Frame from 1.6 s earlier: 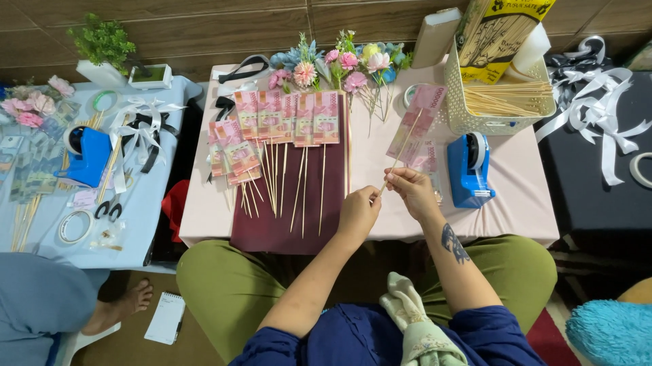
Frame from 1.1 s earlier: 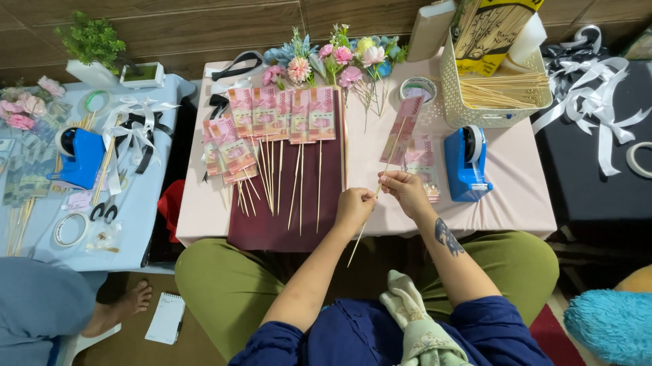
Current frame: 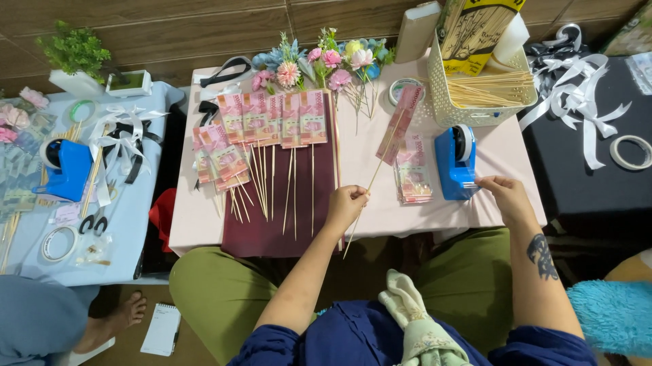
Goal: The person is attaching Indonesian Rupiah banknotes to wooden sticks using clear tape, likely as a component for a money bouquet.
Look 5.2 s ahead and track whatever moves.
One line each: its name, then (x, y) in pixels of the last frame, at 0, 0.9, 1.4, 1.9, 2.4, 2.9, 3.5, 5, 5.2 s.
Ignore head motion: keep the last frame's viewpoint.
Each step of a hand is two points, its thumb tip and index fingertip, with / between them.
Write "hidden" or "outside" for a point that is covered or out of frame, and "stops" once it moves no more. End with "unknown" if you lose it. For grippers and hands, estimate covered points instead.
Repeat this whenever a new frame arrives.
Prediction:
pink banknote on a wooden stick: (397, 129) (393, 129) (400, 121) (411, 121) (419, 119) (421, 117) (425, 114) (421, 104) (421, 104)
left hand: (365, 201)/(369, 196) (376, 199)/(377, 196) (373, 200)/(379, 195) (378, 202)/(384, 198) (382, 205)/(386, 196) (380, 201)/(383, 194) stops
right hand: (477, 179)/(478, 181) (404, 188)/(403, 185) (385, 180)/(384, 175) (385, 181)/(390, 163) (399, 173)/(386, 181) (392, 180)/(390, 180) (390, 178)/(388, 174) (385, 172)/(384, 177) (386, 172)/(385, 175)

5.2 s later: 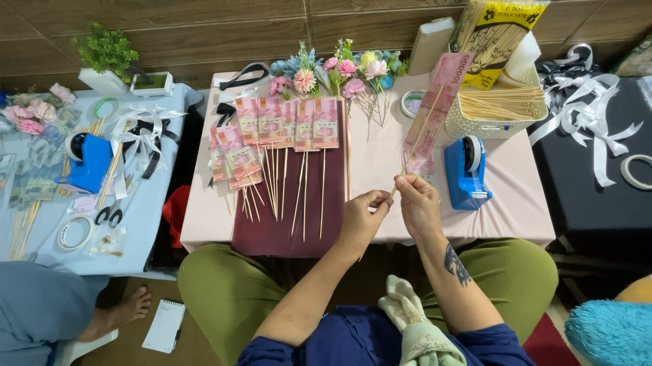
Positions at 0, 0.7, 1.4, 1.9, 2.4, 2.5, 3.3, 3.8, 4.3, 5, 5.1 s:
pink banknote on a wooden stick: (435, 111) (429, 110) (424, 113) (416, 111) (422, 110) (425, 111) (446, 112) (466, 125) (451, 110) (461, 107) (468, 112)
left hand: (389, 203)/(391, 200) (387, 198)/(385, 196) (383, 199)/(383, 197) (380, 199)/(381, 197) (385, 198)/(385, 196) (386, 198)/(387, 197) (389, 200)/(390, 198) (391, 198)/(393, 191) (388, 194)/(388, 193) (395, 198)/(383, 182) (398, 198)/(385, 184)
right hand: (398, 177)/(397, 180) (483, 190)/(485, 188) (488, 199)/(493, 200) (484, 200)/(485, 203) (406, 196)/(408, 196) (395, 193)/(398, 194) (393, 189)/(399, 192) (401, 186)/(401, 193) (399, 193)/(399, 194) (398, 188)/(400, 183) (396, 188)/(397, 188)

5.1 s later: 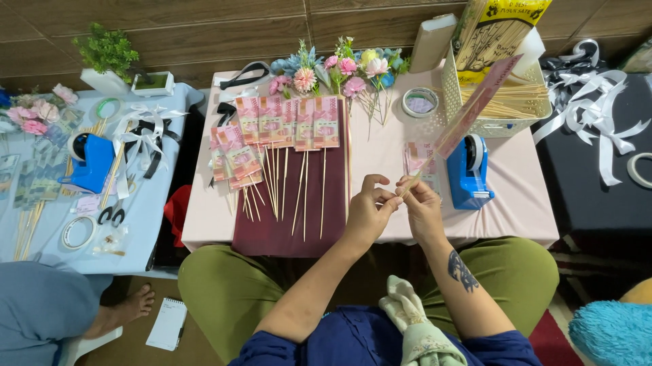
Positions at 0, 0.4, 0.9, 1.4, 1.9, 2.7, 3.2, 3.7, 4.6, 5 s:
pink banknote on a wooden stick: (470, 112) (450, 108) (434, 108) (424, 128) (412, 126) (348, 122) (330, 126) stops
pink rupiah banknote: (421, 164) (421, 164) (421, 164) (421, 164) (421, 164) (421, 164) (421, 164) (417, 169) (378, 168) (378, 168)
left hand: (398, 199)/(386, 184) (394, 198)/(380, 190) (395, 204)/(389, 198) (390, 221)/(390, 228) (378, 240)/(381, 235) (332, 210)/(333, 209) (326, 207)/(321, 200) (331, 202)/(321, 191) (385, 207)/(380, 191) (384, 202)/(372, 183)
right hand: (396, 188)/(397, 188) (410, 186)/(397, 188) (403, 193)/(396, 195) (393, 206)/(388, 210) (388, 198)/(384, 204) (383, 197)/(373, 195) (423, 209)/(420, 201) (421, 206)/(423, 205) (498, 124)/(498, 123) (539, 105)/(545, 106)

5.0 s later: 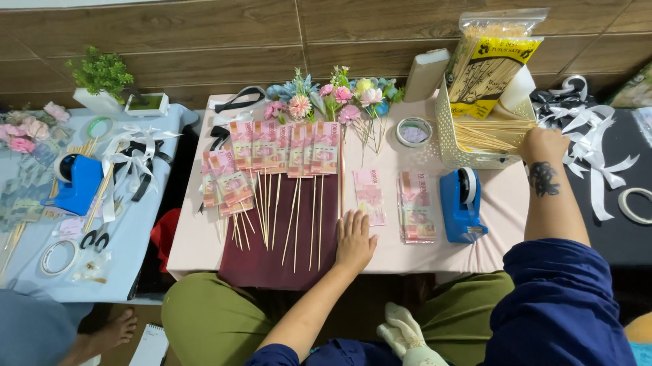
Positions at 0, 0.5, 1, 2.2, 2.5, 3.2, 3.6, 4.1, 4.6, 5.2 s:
thin wooden stick: hidden (502, 125) (403, 206) (372, 228) (372, 229) (371, 228) (371, 228) (373, 228) (372, 223) (370, 221)
left hand: (377, 236)/(365, 215) (375, 234)/(367, 217) (347, 217)/(350, 209) (368, 234)/(369, 237) (368, 235)/(369, 237) (371, 236)/(369, 236) (372, 235)/(369, 234) (371, 234)/(370, 235) (371, 231)/(370, 229) (371, 229)/(368, 227)
right hand: (528, 143)/(533, 144) (536, 125)/(538, 123) (437, 166)/(433, 164) (484, 225)/(479, 225) (486, 224)/(481, 224) (474, 235)/(478, 239) (474, 237)/(477, 242) (436, 239)/(438, 238) (378, 187)/(377, 188) (375, 187)/(374, 185)

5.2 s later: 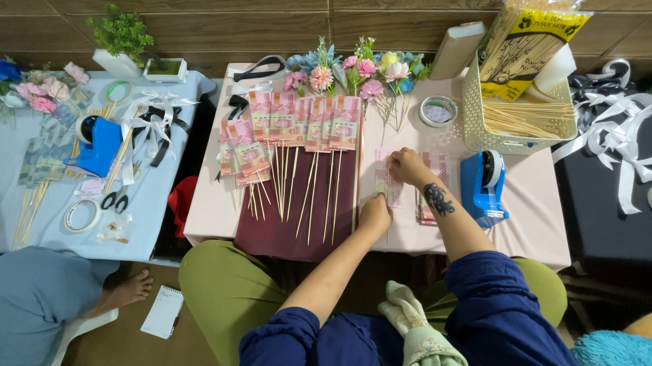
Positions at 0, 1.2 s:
left hand: (387, 209)/(384, 206) (380, 217)/(375, 218)

